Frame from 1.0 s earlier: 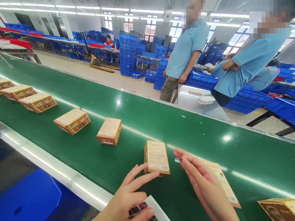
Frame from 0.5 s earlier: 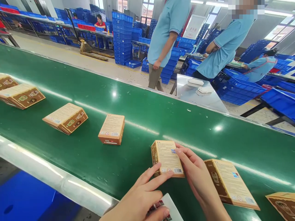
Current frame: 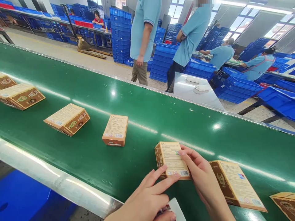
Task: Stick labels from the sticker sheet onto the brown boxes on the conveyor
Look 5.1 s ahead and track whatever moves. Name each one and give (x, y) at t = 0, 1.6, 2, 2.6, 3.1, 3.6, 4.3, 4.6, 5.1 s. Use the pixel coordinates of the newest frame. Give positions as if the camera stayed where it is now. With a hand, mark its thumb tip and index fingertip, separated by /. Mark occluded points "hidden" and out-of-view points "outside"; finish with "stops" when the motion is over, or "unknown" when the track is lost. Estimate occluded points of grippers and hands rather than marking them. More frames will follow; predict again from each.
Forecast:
sticker sheet: (171, 211) outside outside outside (167, 218) (178, 218) outside outside outside
small holographic label: (178, 153) (281, 205) (281, 205) (281, 205) (281, 205) (281, 205) (281, 205) hidden hidden
small holographic label: hidden hidden hidden hidden (211, 162) (208, 154) (240, 168) (280, 185) (280, 185)
left hand: (171, 219)/(166, 216) outside outside (169, 203)/(163, 206) (188, 211)/(178, 209) (201, 207)/(193, 206) (201, 209)/(197, 212) (183, 213)/(181, 215) (179, 214)/(176, 215)

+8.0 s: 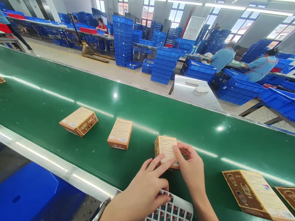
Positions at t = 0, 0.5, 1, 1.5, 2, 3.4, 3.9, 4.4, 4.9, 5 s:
sticker sheet: (168, 207) (165, 210) (153, 213) (149, 205) (154, 206) outside outside (154, 217) (152, 216) (152, 215)
small holographic label: (174, 147) (210, 174) (210, 174) (210, 174) (210, 174) (210, 174) (210, 174) hidden hidden hidden
small holographic label: hidden hidden hidden hidden (183, 169) (231, 181) stops
left hand: (169, 199)/(164, 197) (168, 193)/(166, 192) (155, 187)/(153, 195) (148, 183)/(143, 190) (157, 188)/(151, 194) (175, 204)/(172, 203) (166, 202)/(162, 206) (163, 196)/(158, 200) (162, 195)/(157, 200) (162, 193)/(157, 198)
right hand: (175, 145)/(176, 147) (184, 178)/(180, 167) (175, 192)/(166, 191) (165, 173)/(161, 167) (181, 171)/(179, 170) outside/(182, 202) (179, 201)/(173, 200) (177, 198)/(169, 194) (173, 195)/(166, 196) (173, 196)/(165, 192)

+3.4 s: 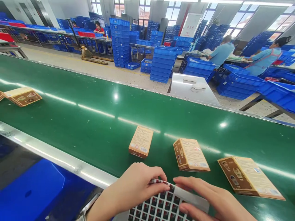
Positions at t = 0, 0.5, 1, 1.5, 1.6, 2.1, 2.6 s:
sticker sheet: (164, 204) (156, 204) (150, 199) (149, 199) (148, 198) (176, 210) (192, 211)
left hand: (168, 188)/(166, 188) (161, 187)/(157, 191) (158, 183)/(154, 186) (157, 182)/(153, 187) (157, 180)/(153, 185) (185, 210)/(177, 206) (200, 210)/(194, 208)
right hand: (181, 204)/(174, 185) (171, 186)/(166, 185) (169, 183)/(163, 180) (166, 181)/(160, 182) (167, 182)/(159, 179) (211, 156)/(206, 153) (213, 156)/(210, 158)

